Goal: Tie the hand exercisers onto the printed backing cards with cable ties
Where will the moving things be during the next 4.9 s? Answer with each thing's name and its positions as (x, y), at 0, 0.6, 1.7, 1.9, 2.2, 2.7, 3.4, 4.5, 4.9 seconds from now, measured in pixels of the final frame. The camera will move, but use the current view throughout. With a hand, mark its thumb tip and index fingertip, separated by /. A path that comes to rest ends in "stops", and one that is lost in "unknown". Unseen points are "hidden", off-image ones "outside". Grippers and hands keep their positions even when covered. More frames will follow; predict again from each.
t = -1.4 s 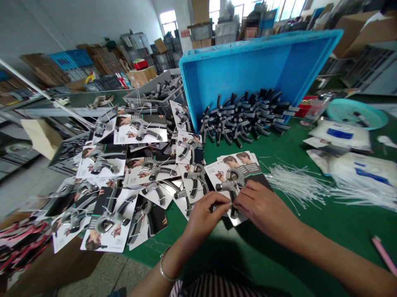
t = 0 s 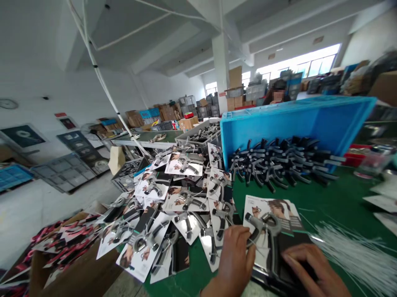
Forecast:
backing card with hand exerciser tied on: (270, 239) (268, 234) (214, 164) (200, 144) (215, 154) stops
printed backing card: hidden hidden (283, 241) (283, 241) (285, 238) (280, 240) (272, 243) (246, 249) (245, 245)
white cable tie: hidden hidden hidden hidden hidden (340, 269) (343, 280) (270, 226) (250, 230)
left hand: (249, 246)/(252, 234) (257, 251)/(263, 247) (204, 170)/(204, 165) (209, 151)/(202, 145) (262, 240)/(248, 216) (249, 225)/(248, 221) (253, 238)/(247, 226) (223, 243)/(228, 235) (238, 240)/(239, 237)
right hand: (289, 260)/(288, 261) (264, 247)/(267, 253) unknown

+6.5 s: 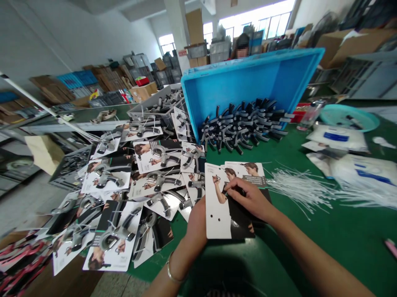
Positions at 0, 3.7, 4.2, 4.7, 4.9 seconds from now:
printed backing card: (228, 202) (236, 202) (239, 205) (238, 199) (239, 207)
right hand: (229, 190)/(226, 191) (238, 192)/(236, 195) (281, 186)/(276, 185) (287, 187)/(288, 190) (297, 187)/(296, 190)

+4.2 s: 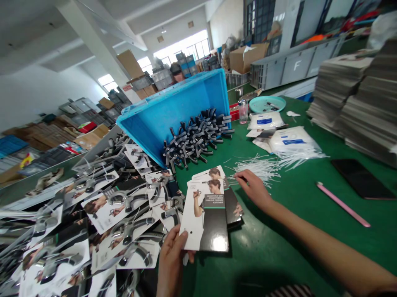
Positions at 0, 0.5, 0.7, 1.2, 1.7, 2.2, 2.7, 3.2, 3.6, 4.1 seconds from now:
printed backing card: (206, 215) (205, 209) (208, 216) (196, 218) (189, 225) (190, 222) (190, 223) (190, 219) (190, 219) (196, 220)
white cable tie: hidden hidden (256, 181) (191, 183) (188, 205) (188, 211) (180, 232) (184, 187) (189, 191) (182, 210)
left hand: (190, 229)/(191, 224) (189, 225)/(187, 218) (185, 226)/(183, 219) (181, 219)/(184, 215) (165, 225)/(163, 210) (177, 227)/(189, 224) (166, 231)/(171, 225) (170, 210)/(172, 206) (163, 220)/(168, 212) (184, 218)/(183, 211)
right hand: (234, 180)/(232, 180) (244, 176)/(246, 178) (248, 173)/(249, 176) (188, 191)/(191, 191) (182, 210)/(185, 212) (179, 218)/(181, 217) (182, 220)/(181, 225) (179, 189)/(180, 190) (185, 191)/(183, 193) (181, 206)/(181, 208)

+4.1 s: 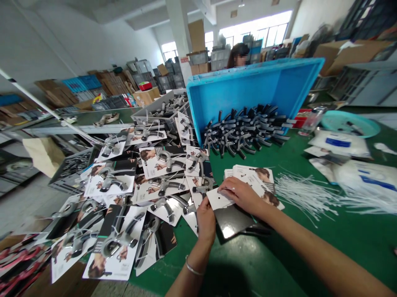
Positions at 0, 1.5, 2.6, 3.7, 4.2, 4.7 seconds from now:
printed backing card: (231, 210) (231, 208) (231, 215) (236, 221) (236, 222) (239, 230)
white cable tie: (222, 194) hidden hidden hidden hidden (230, 223)
right hand: (222, 191)/(220, 192) (219, 187)/(216, 188) (219, 202)/(220, 202) (230, 209)/(231, 211) (231, 214)/(234, 217) (232, 218)/(235, 221)

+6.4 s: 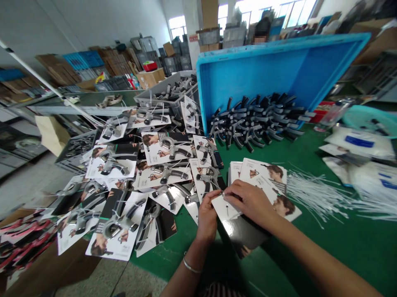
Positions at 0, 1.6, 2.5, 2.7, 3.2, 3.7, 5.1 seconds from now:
printed backing card: (241, 219) (273, 213) stops
white cable tie: (228, 210) (265, 220) hidden hidden hidden hidden hidden
grey and black hand exerciser: hidden (274, 131) (271, 202) (273, 204) (273, 204) (274, 206) (273, 208)
left hand: (224, 203)/(218, 192) (223, 207)/(219, 194) (253, 203)/(257, 193) (254, 192)/(260, 189) (269, 192)/(269, 190) (272, 196)/(273, 197) (273, 195)/(271, 197)
right hand: (226, 197)/(224, 197) (283, 145)/(280, 153) (293, 205)/(293, 214) (292, 214)/(285, 206) (279, 209)/(275, 209) (274, 198)/(276, 203) (273, 200)/(270, 203)

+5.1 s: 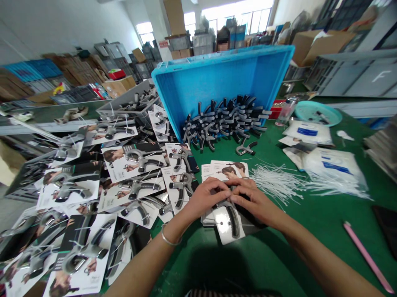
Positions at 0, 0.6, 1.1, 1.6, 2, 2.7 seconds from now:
printed backing card: (234, 211) (233, 206) (224, 203) stops
grey and black hand exerciser: (232, 205) (232, 194) (225, 203) (226, 199) (226, 200) (228, 198)
left hand: (230, 193)/(230, 195) (244, 214)/(243, 218) (232, 234)/(222, 219) (206, 223)/(210, 215) (218, 219)/(221, 218) (222, 219)/(224, 220)
right hand: (232, 197)/(231, 200) (234, 193)/(229, 190) (240, 229)/(234, 220) (227, 230)/(224, 224) (223, 219)/(224, 218) (227, 220)/(230, 224)

